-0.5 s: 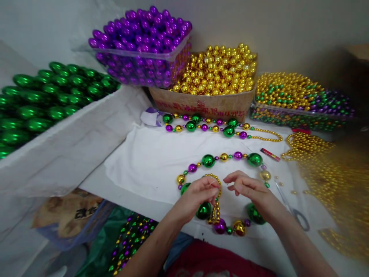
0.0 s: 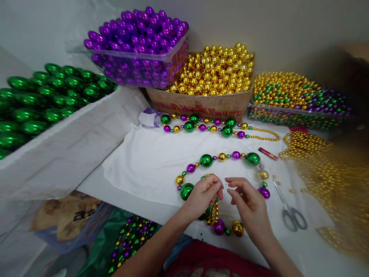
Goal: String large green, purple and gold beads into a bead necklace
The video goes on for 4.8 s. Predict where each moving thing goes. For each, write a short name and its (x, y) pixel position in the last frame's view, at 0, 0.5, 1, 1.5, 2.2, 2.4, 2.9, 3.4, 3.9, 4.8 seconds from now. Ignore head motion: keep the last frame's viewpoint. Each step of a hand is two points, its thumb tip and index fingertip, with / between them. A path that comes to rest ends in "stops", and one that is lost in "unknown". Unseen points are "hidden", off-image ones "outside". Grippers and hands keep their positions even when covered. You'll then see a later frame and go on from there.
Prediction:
left hand: (222, 183)/(222, 190) (224, 184)/(224, 189) (222, 191)/(227, 174) (223, 195)/(231, 176) (232, 189)/(229, 193) (230, 182)/(227, 187) (207, 183)/(207, 191) (195, 206)/(191, 218) (198, 201)/(192, 212) (233, 191)/(231, 196)
right hand: (232, 188)/(230, 185) (223, 192)/(225, 184) (230, 189)/(224, 190) (230, 192)/(230, 197) (239, 193)/(239, 196) (235, 197)/(236, 198) (237, 199)/(235, 205) (240, 190)/(244, 199) (240, 191)/(246, 202) (249, 179)/(245, 170)

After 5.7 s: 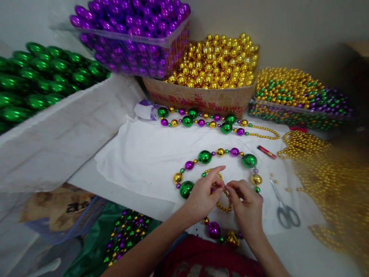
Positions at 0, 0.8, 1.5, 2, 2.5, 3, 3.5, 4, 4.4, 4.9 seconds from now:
green, purple and gold bead necklace: (218, 194) (218, 195) (218, 195) (218, 197) (217, 197) (221, 193) (235, 196) (232, 196) (240, 194) (246, 194)
black-handled scissors: (284, 209) (284, 209) (284, 209) (284, 209) (284, 209) (284, 209) (284, 209) (284, 209) (282, 202) (312, 229)
left hand: (224, 189)/(227, 168) (219, 190)/(221, 186) (222, 193)/(220, 200) (195, 196)/(193, 207) (195, 194)/(188, 207) (233, 199)/(232, 207) (252, 188)/(256, 184) (248, 197)/(249, 198) (263, 194)/(258, 198) (302, 210)/(288, 208)
right hand: (229, 187)/(226, 189) (226, 194)/(220, 195) (230, 190)/(230, 195) (242, 189)/(241, 193) (235, 189)/(241, 197) (239, 205)/(235, 200) (266, 187)/(262, 194) (270, 177)/(263, 182) (290, 208)/(287, 204) (315, 235)/(309, 222)

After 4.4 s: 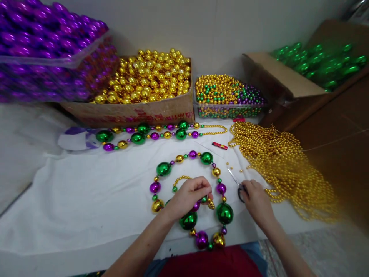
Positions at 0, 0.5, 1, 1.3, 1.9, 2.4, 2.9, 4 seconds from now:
green, purple and gold bead necklace: (193, 199) (198, 196) (210, 193) (211, 193) (210, 193) (209, 192) (203, 192) (198, 196)
black-handled scissors: (239, 186) (262, 198) (274, 247) (275, 250) (274, 249) (276, 219) (247, 189) (250, 193)
left hand: (211, 189)/(210, 195) (240, 189)/(234, 192) (261, 199)/(253, 200) (264, 206)/(254, 205) (263, 208)/(256, 206) (261, 201)/(253, 201) (250, 196)/(243, 197) (242, 192)/(241, 195)
right hand: (243, 189)/(241, 187) (263, 203)/(258, 194) (281, 271)/(267, 245) (279, 265)/(265, 245) (277, 266)/(263, 242) (277, 225)/(270, 214) (253, 194)/(249, 192) (232, 215)/(230, 216)

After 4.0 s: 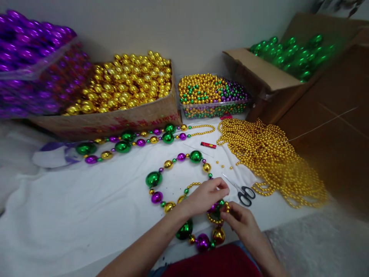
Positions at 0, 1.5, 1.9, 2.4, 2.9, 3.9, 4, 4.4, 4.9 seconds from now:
green, purple and gold bead necklace: (186, 199) (192, 191) (209, 193) (216, 196) stops
red lighter: (209, 145) (256, 201) (271, 229) (279, 239) (276, 242) (272, 237) (272, 237) (272, 237) (281, 209)
left hand: (230, 191)/(229, 193) (231, 204)/(229, 204) (262, 220)/(256, 220) (272, 227)/(262, 226) (273, 228)/(262, 226) (270, 227)/(262, 226) (270, 227)/(262, 226) (270, 227)/(261, 225) (256, 216)/(251, 213)
right hand: (222, 214)/(221, 216) (253, 203)/(252, 207) (273, 226)/(265, 232) (280, 240)/(271, 239) (278, 233)/(269, 240) (274, 229)/(270, 232) (274, 229)/(270, 232) (273, 229)/(270, 231) (284, 208)/(273, 208)

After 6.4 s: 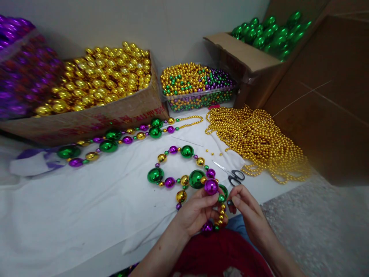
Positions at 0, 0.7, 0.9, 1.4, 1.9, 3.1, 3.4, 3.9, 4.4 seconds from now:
green, purple and gold bead necklace: (191, 184) (188, 183) (186, 184) (170, 202) hidden hidden hidden hidden hidden
red lighter: (231, 204) (242, 168) (222, 155) (211, 143) stops
left hand: (220, 197)/(223, 194) (215, 195)/(218, 192) (210, 192)/(213, 187) (160, 170)/(167, 163) unknown
right hand: (234, 197)/(233, 201) (243, 169)/(237, 170) (221, 156)/(220, 156) (192, 179)/(184, 180) unknown

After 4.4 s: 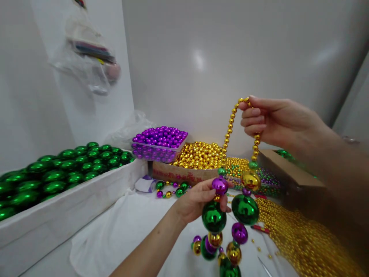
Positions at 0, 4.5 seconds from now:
green, purple and gold bead necklace: (229, 208) (192, 261)
left hand: (216, 190)/(230, 185) (133, 233)/(126, 241)

